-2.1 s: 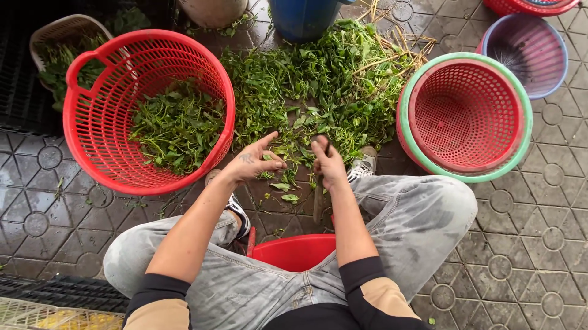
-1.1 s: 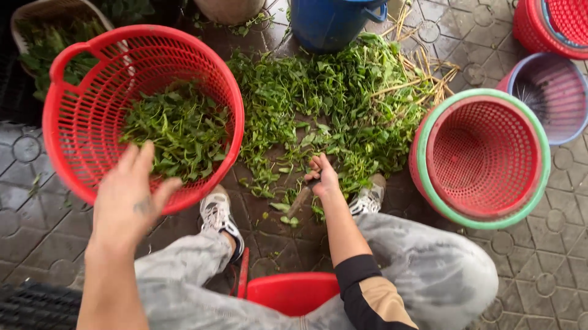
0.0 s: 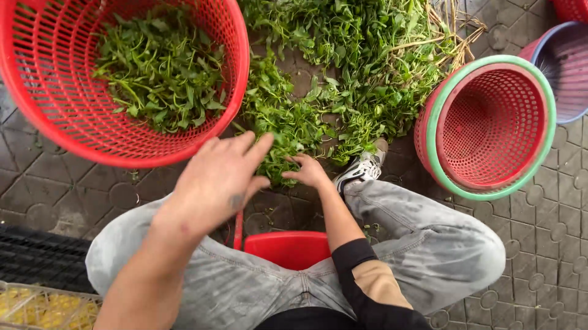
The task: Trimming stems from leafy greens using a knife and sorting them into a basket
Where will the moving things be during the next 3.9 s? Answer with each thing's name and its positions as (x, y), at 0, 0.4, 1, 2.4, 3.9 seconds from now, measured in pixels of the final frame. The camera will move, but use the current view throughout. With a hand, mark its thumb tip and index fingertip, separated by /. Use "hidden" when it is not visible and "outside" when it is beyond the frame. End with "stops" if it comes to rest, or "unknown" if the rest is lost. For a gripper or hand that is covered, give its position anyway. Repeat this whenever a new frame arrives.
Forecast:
knife with black handle: hidden hidden (307, 152) (340, 178) (318, 193)
bunch of leafy greens: (287, 136) (283, 149) stops
left hand: (264, 187)/(268, 138) (237, 181)/(227, 177) (240, 171)/(241, 147) (269, 145)/(266, 145) (302, 148)/(299, 150)
right hand: (283, 176)/(288, 160) (294, 143)/(297, 141) (289, 123)/(295, 125) (375, 141)/(364, 145) (326, 153)/(310, 147)

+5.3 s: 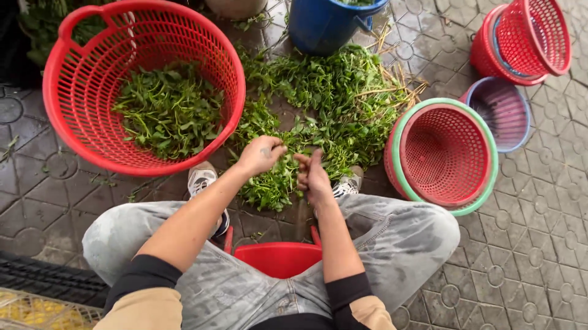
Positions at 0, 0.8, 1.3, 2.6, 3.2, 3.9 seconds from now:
knife with black handle: (307, 194) (305, 185) (306, 168) (313, 186) (332, 176) (296, 181)
left hand: (283, 151)/(279, 155) (199, 120)/(213, 117) (247, 150)/(260, 129) (241, 144)/(235, 123) (232, 130)/(227, 114) (237, 136)/(227, 122)
right hand: (314, 153)/(295, 159) (291, 147)/(291, 146) (291, 141)/(290, 140) (306, 154)/(305, 157) (341, 135)/(345, 139) (278, 155)/(285, 157)

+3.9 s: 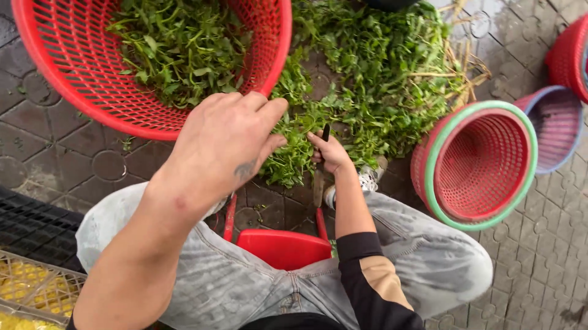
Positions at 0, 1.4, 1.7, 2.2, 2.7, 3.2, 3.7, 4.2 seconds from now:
knife with black handle: (320, 170) (317, 192) (325, 209) (352, 196) (330, 187) (333, 181) (336, 175) hidden
bunch of leafy greens: (292, 147) (292, 147) (292, 147) (292, 147) (292, 147) (292, 147) (292, 147) (311, 127)
left hand: (282, 141)/(274, 119) (329, 125)/(330, 122) (320, 134)/(318, 134) (326, 156)/(324, 159) (288, 115)/(276, 113) (274, 128)/(266, 99) (242, 132)/(235, 87) (255, 159)/(258, 112)
right hand: (306, 135)/(313, 138) (334, 148)/(336, 148) (352, 153)/(330, 153) (374, 143)/(366, 131) (352, 132)/(367, 127) (296, 162)/(298, 159) (359, 141)/(352, 143) (307, 147)/(310, 157)

